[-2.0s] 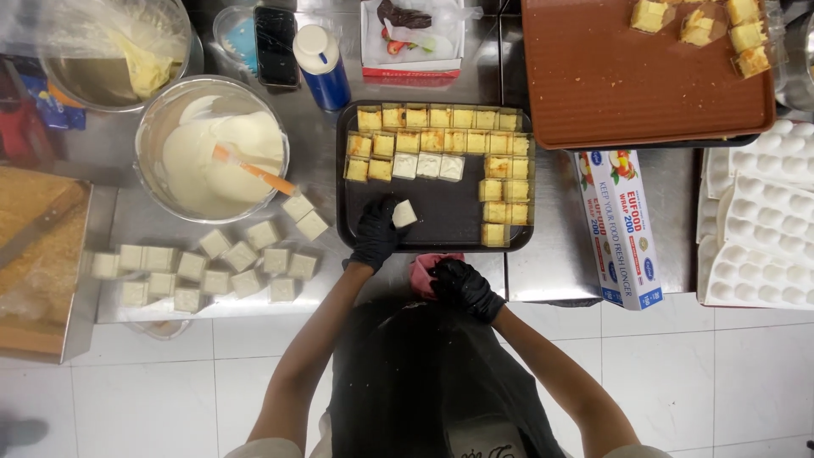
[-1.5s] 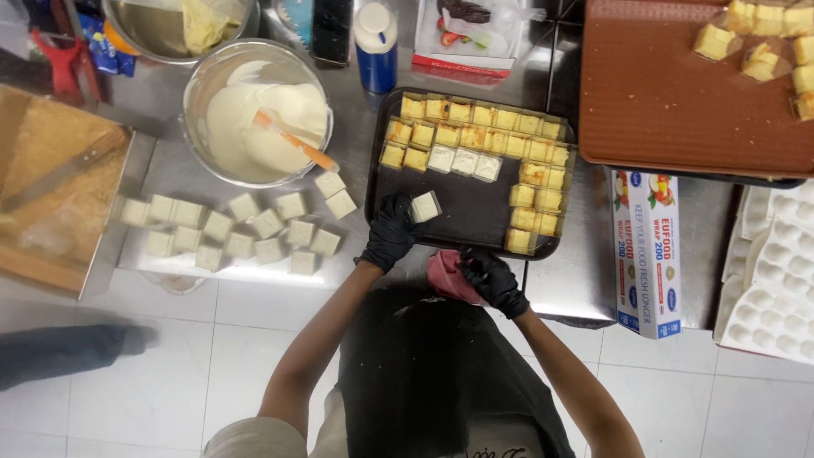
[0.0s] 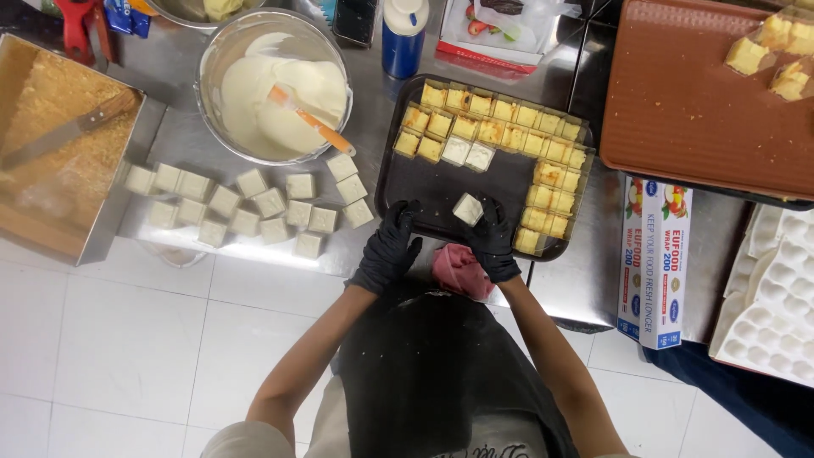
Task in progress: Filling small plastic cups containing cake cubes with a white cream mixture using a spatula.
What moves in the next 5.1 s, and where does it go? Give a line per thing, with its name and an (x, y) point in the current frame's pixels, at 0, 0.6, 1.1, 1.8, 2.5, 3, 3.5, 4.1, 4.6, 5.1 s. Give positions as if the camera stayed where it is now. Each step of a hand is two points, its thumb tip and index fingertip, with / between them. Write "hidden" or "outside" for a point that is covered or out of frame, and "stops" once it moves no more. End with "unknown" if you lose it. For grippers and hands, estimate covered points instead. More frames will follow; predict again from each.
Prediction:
square cream-filled cup: (468, 210) (466, 214) (444, 213) (361, 245) stops
square cream-filled cup: (480, 158) (480, 158) (480, 158) (475, 171) (472, 207) (461, 217) (464, 225) (433, 224) (403, 265) (341, 282)
square cream-filled cup: (455, 151) (455, 151) (455, 151) (455, 151) (455, 151) (455, 151) (455, 151) (455, 151) (455, 151) (471, 146)
left hand: (418, 241)/(415, 204) (431, 246)/(426, 208) (441, 232)/(440, 195) (368, 261)/(372, 231) (419, 246)/(411, 209) (454, 261)/(438, 208) (455, 246)/(449, 209) (429, 239)/(422, 191) (409, 287)/(413, 220) (360, 291)/(341, 255)
right hand: (462, 223)/(480, 195) (457, 228)/(475, 196) (452, 236)/(467, 190) (468, 182)/(490, 156) (462, 218)/(481, 188) (455, 236)/(477, 200) (480, 247)/(490, 193) (478, 239)/(487, 201) (476, 220)/(467, 200) (464, 173)/(478, 141)

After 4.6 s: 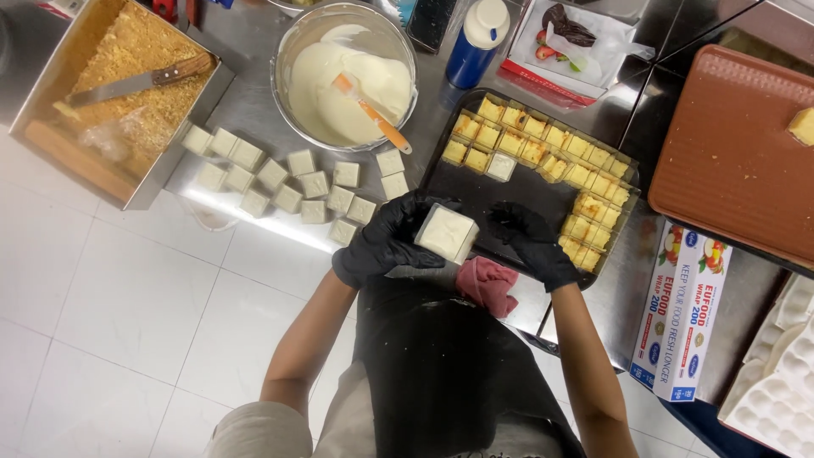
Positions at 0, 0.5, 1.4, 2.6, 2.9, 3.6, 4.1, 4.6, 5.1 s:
steel bowl of white cream: (345, 78) (345, 78) (345, 78) (345, 78) (345, 78) (345, 78) (345, 78) (356, 88) (368, 98)
orange-handled spatula: (368, 109) (368, 109) (368, 109) (368, 109) (368, 109) (368, 109) (368, 109) (372, 104) (396, 82)
square cream-filled cup: (446, 234) (375, 253) (359, 229) (364, 235) stops
square cream-filled cup: (501, 167) (501, 157) (491, 204) (461, 218) (445, 234) (415, 234) (394, 234) (417, 237) (417, 237)
left hand: (437, 265)/(450, 203) (379, 270)/(367, 231) (365, 245)/(366, 207) (429, 250)/(419, 216) (440, 253)/(439, 211) (417, 261)/(423, 236) (403, 235)/(388, 199) (298, 112)/(295, 100) (302, 136)/(312, 100)
right hand: (499, 223)/(494, 203) (490, 182)/(509, 153) (481, 219)/(499, 196) (453, 234)/(470, 200) (448, 252)/(457, 216) (455, 258)/(452, 243) (463, 195)/(482, 160) (388, 127)/(394, 124) (437, 102)/(418, 72)

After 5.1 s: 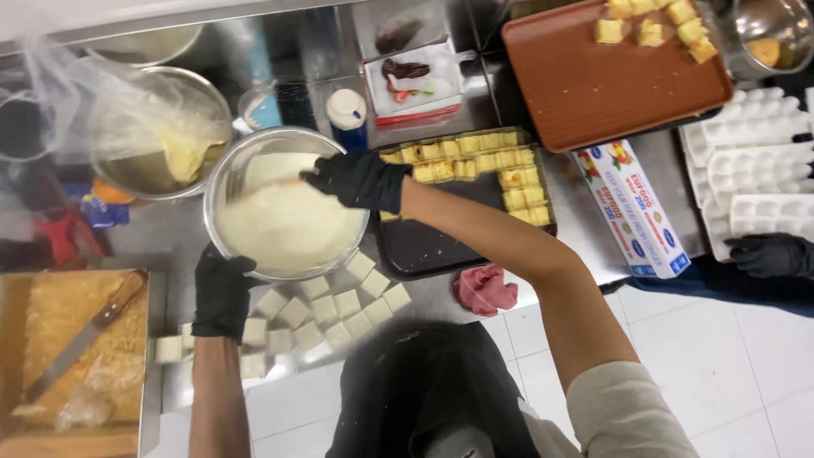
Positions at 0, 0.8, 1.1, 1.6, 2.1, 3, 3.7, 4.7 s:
steel bowl of white cream: (286, 204) (433, 211) (435, 216) (393, 178) (384, 135) (392, 122) (397, 118) (390, 123)
orange-handled spatula: (300, 179) (446, 226) (440, 228) (450, 165) (474, 145) (474, 161) (482, 159) (507, 155)
left hand: (250, 263)/(242, 231) (356, 230)/(365, 191) (365, 236)/(372, 195) (337, 218)/(320, 180) (339, 185)/(326, 153) (341, 173)/(329, 141) (344, 172)/(335, 140) (338, 174)/(313, 139)
right hand: (341, 175)/(313, 163) (506, 207)/(463, 199) (498, 208)/(455, 201) (513, 163)/(476, 150) (499, 163)/(481, 145) (498, 189)/(492, 183) (524, 197)/(512, 181) (540, 190)/(531, 187)

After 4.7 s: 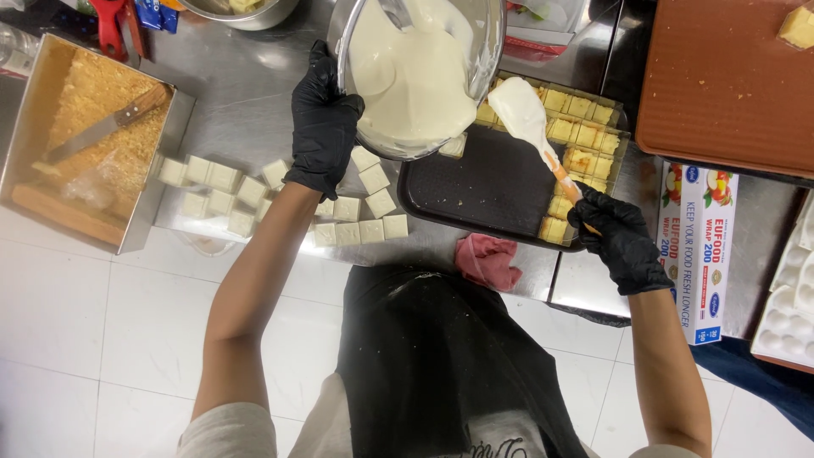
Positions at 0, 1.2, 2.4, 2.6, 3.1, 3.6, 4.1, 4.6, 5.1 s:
steel bowl of white cream: (417, 66) (422, 62) (329, 98) (330, 101) (347, 94) (324, 106) (307, 119) (231, 235) (177, 277)
orange-handled spatula: (548, 155) (517, 162) (553, 148) (557, 142) (476, 176) (478, 197) (431, 158) (270, 152) (270, 152)
blue bottle with white cap: (293, 104) (293, 104) (293, 104) (293, 104) (293, 104) (293, 104) (293, 104) (402, 30) outside
left hand: (354, 102)/(337, 49) (359, 101)/(342, 54) (259, 154)/(253, 123) (262, 162)/(259, 132) (295, 158)/(289, 133) (273, 165)/(266, 137) (270, 191)/(257, 157) (214, 315)/(209, 280) (185, 356)/(163, 336)
right hand: (577, 204)/(572, 194) (556, 205)/(551, 193) (632, 200)/(619, 168) (600, 205)/(595, 176) (499, 247)/(500, 215) (572, 240)/(520, 211) (465, 195)/(457, 169) (415, 33)/outside outside

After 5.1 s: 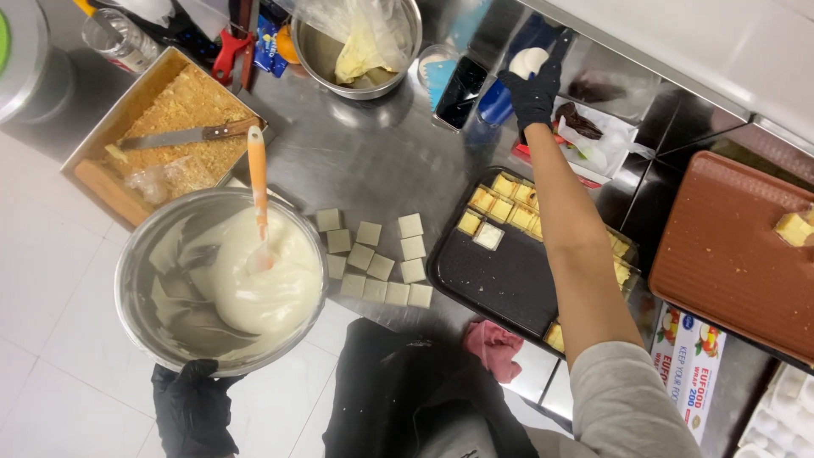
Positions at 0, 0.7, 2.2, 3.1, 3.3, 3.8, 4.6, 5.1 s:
steel bowl of white cream: (221, 281) (247, 188) (528, 185) (512, 177) (516, 178) (509, 176) (503, 166) (510, 164)
orange-handled spatula: (261, 210) (261, 210) (584, 217) (557, 241) (544, 244) (554, 252) (549, 265) (562, 255)
blue bottle with white cap: (514, 84) (520, 123) hidden hidden hidden hidden hidden hidden
black tray of cake cups: (532, 263) (551, 282) (586, 288) stops
left hand: (204, 366)/(185, 339) (213, 278)/(200, 231) (455, 192)/(470, 161) (452, 189)/(460, 148) (454, 191)/(460, 147) (449, 188)/(457, 152) (443, 193)/(434, 145) (445, 189)/(438, 139)
right hand: (502, 74)/(552, 44) (494, 338)/(492, 321) (626, 283)/(625, 248) (593, 299)/(592, 274) (579, 296)/(578, 274) (588, 306)/(590, 288) (582, 330)/(576, 316) (594, 311)/(588, 300)

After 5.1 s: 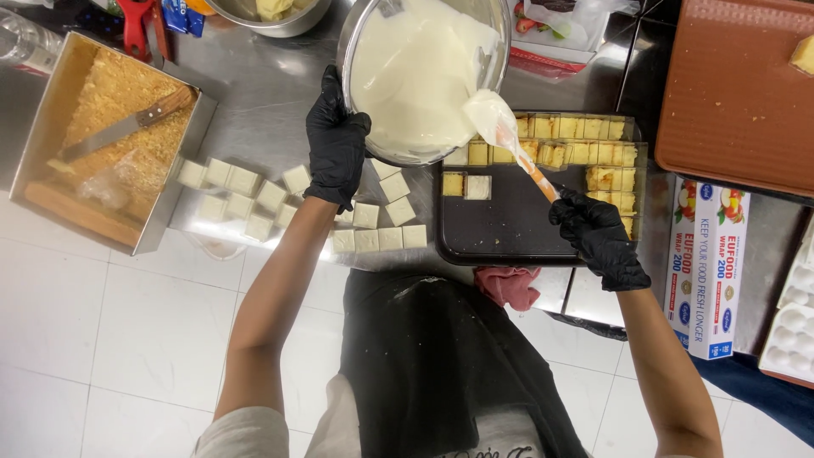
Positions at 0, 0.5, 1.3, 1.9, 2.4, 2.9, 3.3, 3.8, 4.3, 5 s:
steel bowl of white cream: (424, 74) (428, 90) (441, 113) (441, 116) (436, 110) (426, 105) (423, 104) (431, 94) (469, 77) (472, 76)
orange-handled spatula: (524, 159) (534, 157) (516, 197) (515, 202) (520, 201) (515, 208) (521, 199) (529, 177) (558, 106) (532, 168)
left hand: (362, 123)/(336, 69) (360, 144)/(339, 89) (380, 163)/(381, 124) (382, 166)/(382, 126) (378, 159)/(356, 108) (368, 155)/(346, 108) (364, 155)/(340, 105) (365, 144)/(345, 88) (403, 119)/(391, 69) (411, 118)/(410, 78)
right hand: (562, 210)/(556, 199) (572, 222)/(565, 208) (555, 239)/(551, 225) (555, 245)/(555, 231) (557, 245)/(557, 225) (557, 256)/(552, 234) (562, 250)/(560, 229) (572, 229)/(567, 210) (591, 162)/(588, 133) (559, 209)/(558, 203)

